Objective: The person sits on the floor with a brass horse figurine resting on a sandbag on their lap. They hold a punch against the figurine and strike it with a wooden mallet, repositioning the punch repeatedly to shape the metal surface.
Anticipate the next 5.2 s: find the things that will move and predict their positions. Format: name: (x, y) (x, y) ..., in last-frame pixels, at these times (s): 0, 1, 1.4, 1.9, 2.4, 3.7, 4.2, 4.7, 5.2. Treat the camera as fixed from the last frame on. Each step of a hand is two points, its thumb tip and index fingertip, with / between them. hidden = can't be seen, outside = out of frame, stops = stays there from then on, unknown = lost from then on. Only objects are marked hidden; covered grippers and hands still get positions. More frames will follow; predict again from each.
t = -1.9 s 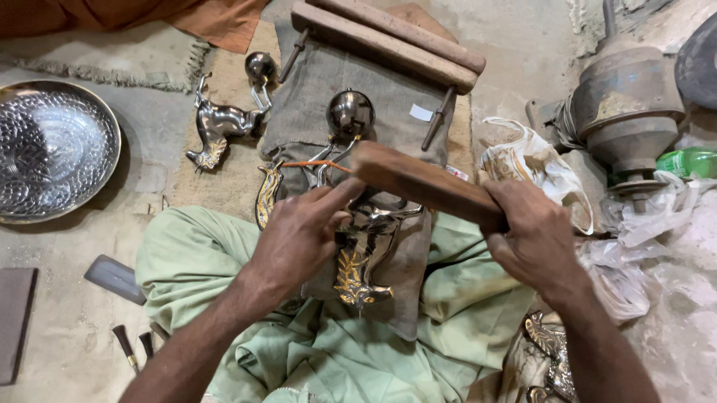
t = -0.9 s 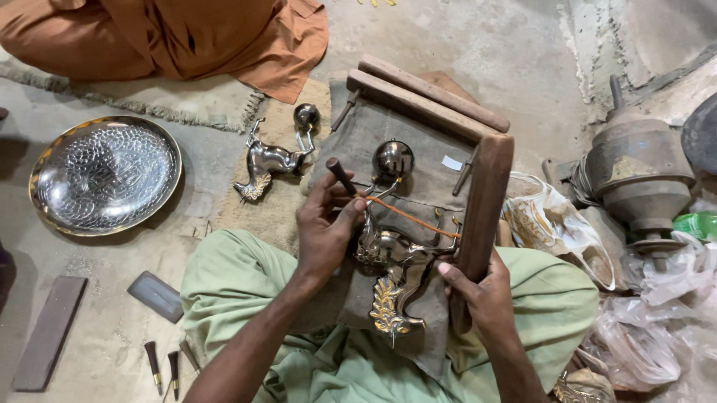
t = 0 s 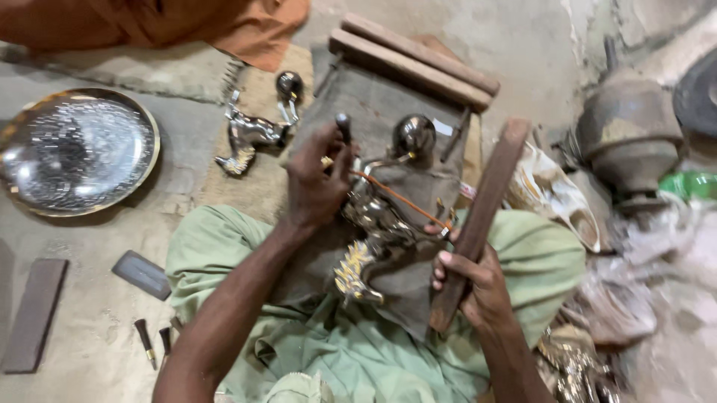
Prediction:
wooden bar mallet: (481, 224) (490, 232) (486, 233) (500, 230) (464, 165) (474, 175) (472, 241) (487, 221) (492, 207)
dark metal punch: (346, 140) (396, 192) (418, 214) (416, 213) (375, 186) (369, 190) (408, 214) (402, 184) (374, 161)
left hand: (355, 146)/(342, 125) (380, 211)/(407, 179) (386, 214)/(431, 205) (386, 219)/(422, 206) (367, 208)/(372, 170) (360, 209)/(363, 172) (379, 210)/(422, 204) (382, 198)/(411, 170) (373, 198)/(377, 149)
right hand: (447, 257)/(457, 237) (459, 270)/(470, 251) (458, 275)/(478, 264) (474, 264)/(498, 246) (518, 185)/(511, 155) (526, 202)/(516, 159) (475, 271)/(492, 243) (478, 255)/(493, 236) (466, 256)/(489, 239)

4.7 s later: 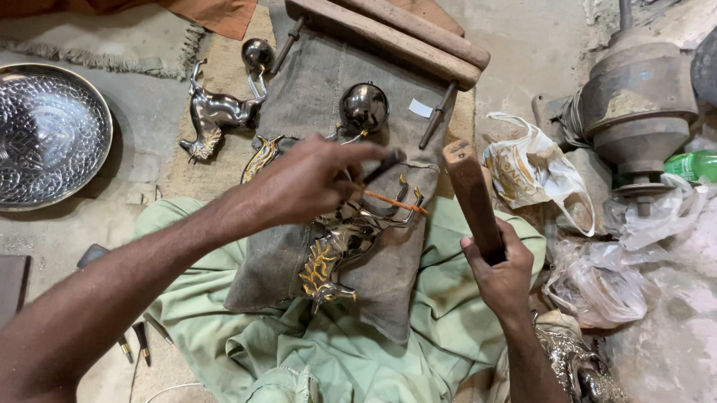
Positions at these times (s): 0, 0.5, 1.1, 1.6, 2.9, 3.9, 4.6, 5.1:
wooden bar mallet: (476, 204) (481, 190) (484, 182) (487, 189) (421, 169) (314, 165) (343, 133) (384, 133)
dark metal punch: (380, 170) (348, 146) (379, 178) (393, 197) (360, 183) (304, 203) (317, 188) (325, 177)
left hand: (358, 186)/(391, 154) (348, 187)/(352, 131) (359, 203)/(389, 158) (363, 208)/(408, 184) (340, 199)/(364, 162) (328, 216)/(301, 200) (331, 202)/(300, 169) (333, 201)/(315, 160)
right hand: (465, 240)/(482, 220) (452, 242)/(477, 224) (447, 240)/(468, 224) (459, 231)/(479, 212) (477, 204)/(474, 174) (410, 163)/(404, 132) (436, 146)/(413, 108) (460, 156)/(444, 129)

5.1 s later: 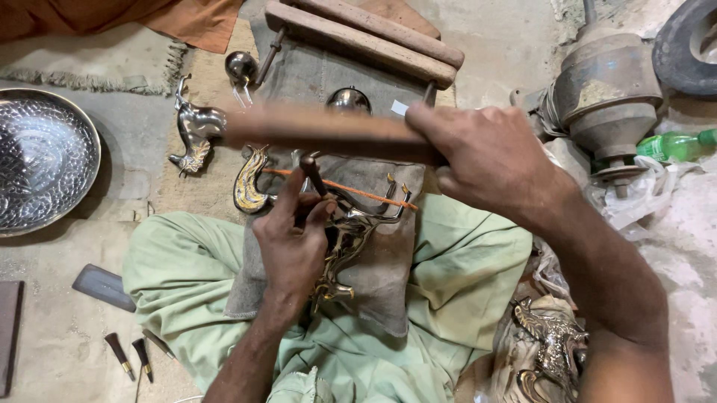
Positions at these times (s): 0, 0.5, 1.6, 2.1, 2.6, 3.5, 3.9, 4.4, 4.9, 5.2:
wooden bar mallet: (370, 134) (395, 150) (470, 264) (441, 219) (474, 207) (429, 110) (391, 106) (391, 112) (390, 100) (376, 87)
dark metal punch: (316, 181) (338, 180) (385, 232) (383, 194) (384, 194) (330, 151) (304, 165) (307, 173) (310, 172) (313, 161)
left hand: (325, 204)/(304, 165) (326, 200)/(331, 155) (338, 221)/(392, 224) (353, 207)/(394, 187) (353, 203)/(395, 185) (334, 182)/(328, 142) (327, 189)/(301, 164) (330, 189)/(299, 168) (325, 187)/(292, 156) (330, 185)/(305, 148)
right hand: (444, 152)/(427, 127) (461, 181)/(441, 131) (423, 255)/(434, 263) (421, 253)/(442, 236) (432, 233)/(451, 217) (468, 127)/(447, 99) (447, 106)/(422, 97) (440, 114)/(414, 98) (432, 99)/(406, 82) (445, 103)/(418, 74)

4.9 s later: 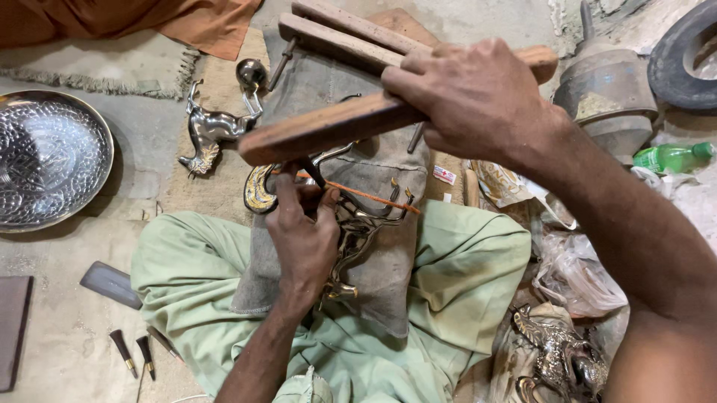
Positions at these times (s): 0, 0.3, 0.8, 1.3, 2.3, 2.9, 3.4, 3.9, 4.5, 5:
wooden bar mallet: (394, 107) (382, 95) (415, 105) (438, 185) (426, 149) (360, 129) (380, 107) (413, 150) (434, 217) (472, 269)
dark metal punch: (316, 176) (319, 165) (347, 161) (379, 177) (314, 190) (319, 191) (329, 178) (360, 174) (389, 210) (392, 233)
left hand: (330, 190)/(299, 160) (334, 189)/(312, 152) (340, 187)/(343, 140) (350, 197)/(384, 160) (334, 202)/(294, 167) (336, 206)/(301, 172) (335, 201)/(311, 156) (339, 198)/(360, 148) (361, 213)/(405, 199) (359, 229)/(404, 227)
right hand: (435, 108)/(410, 91) (448, 112)/(422, 83) (456, 169)/(455, 136) (440, 226)/(456, 203) (460, 185)/(463, 138) (429, 131)/(422, 92) (458, 141)/(445, 109) (466, 185)/(458, 154) (426, 250)/(444, 237) (422, 266)/(447, 260)

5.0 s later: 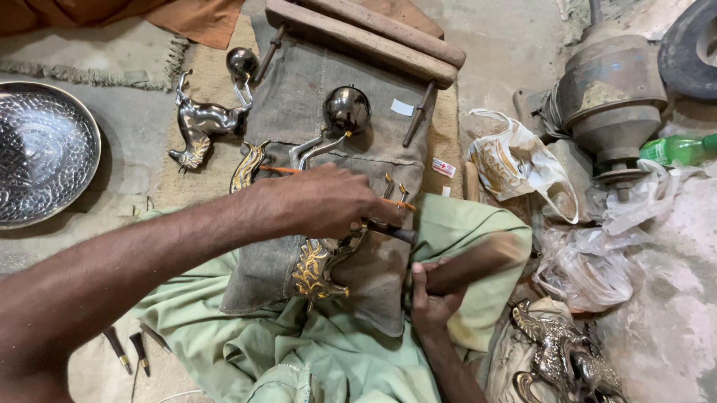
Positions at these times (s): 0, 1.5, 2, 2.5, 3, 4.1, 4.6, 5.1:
wooden bar mallet: (470, 264) (449, 217) (431, 147) (417, 80) (387, 90) (337, 95) (342, 132) (370, 133)
dark metal punch: (388, 229) (350, 143) (345, 145) (341, 147) (313, 148) (287, 177) (299, 201) (304, 201)
left hand: (354, 225)/(400, 223) (339, 179)/(352, 133) (337, 176)/(345, 127) (334, 175)/(340, 125) (324, 178)/(306, 136) (318, 189)/(284, 174) (325, 201)/(300, 198) (329, 201)/(303, 199)
right hand: (420, 261)/(445, 254) (426, 261)/(447, 242) (449, 194)/(458, 154) (441, 149)/(442, 110) (437, 100)/(398, 77) (396, 93)/(368, 79) (356, 122)/(341, 101) (405, 129)/(377, 102)

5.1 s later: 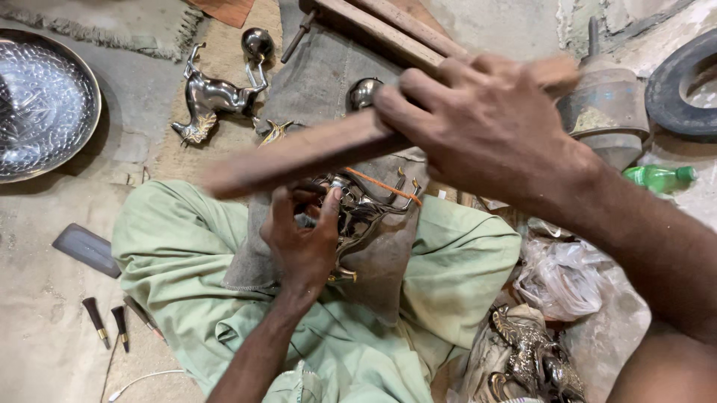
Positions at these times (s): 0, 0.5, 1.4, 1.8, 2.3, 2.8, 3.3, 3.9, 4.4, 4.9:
wooden bar mallet: (387, 128) (413, 108) (433, 134) (417, 138) (434, 118) (441, 101) (439, 130) (447, 217) (431, 270) (461, 177)
dark metal punch: (310, 188) (351, 139) (360, 151) (353, 153) (325, 152) (321, 144) (348, 148) (377, 192) (367, 247) (328, 151)
left hand: (334, 190)/(309, 186) (341, 168)/(351, 118) (339, 174)/(369, 137) (334, 168)/(360, 128) (331, 175)/(323, 136) (330, 167)/(322, 132) (338, 173)/(348, 131) (343, 193)/(391, 178) (346, 226)/(369, 232) (339, 179)/(338, 138)
right hand: (421, 127)/(397, 98) (440, 165)/(442, 129) (447, 178)/(455, 148) (459, 170)/(455, 137) (471, 136)/(448, 98) (475, 98)/(453, 79) (492, 161)/(483, 132) (452, 241)/(477, 218) (441, 248)/(462, 250) (458, 204)/(487, 169)

